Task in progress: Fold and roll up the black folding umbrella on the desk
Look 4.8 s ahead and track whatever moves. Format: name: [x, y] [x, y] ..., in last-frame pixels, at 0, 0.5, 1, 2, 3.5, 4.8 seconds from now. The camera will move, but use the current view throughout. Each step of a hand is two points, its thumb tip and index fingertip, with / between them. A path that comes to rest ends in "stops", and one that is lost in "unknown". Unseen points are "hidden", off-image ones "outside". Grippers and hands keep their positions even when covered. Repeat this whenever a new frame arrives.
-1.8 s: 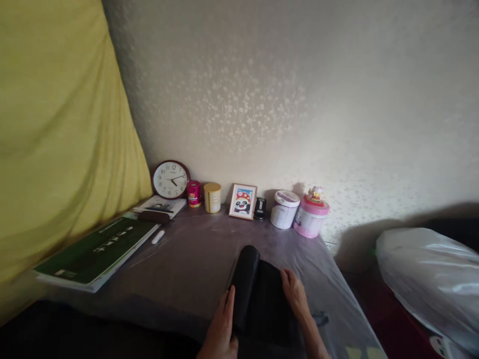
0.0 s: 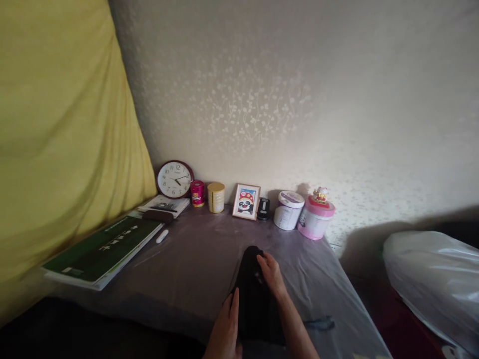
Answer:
left hand: [230, 349]/[237, 289] [231, 347]/[237, 289] [231, 348]/[237, 291] [240, 330]/[246, 301] [238, 328]/[239, 289] [228, 335]/[232, 294]
right hand: [258, 254]/[257, 254] [273, 278]/[272, 276] [248, 267]/[248, 261] [234, 276]/[229, 282] [285, 268]/[280, 268] [245, 264]/[243, 260]

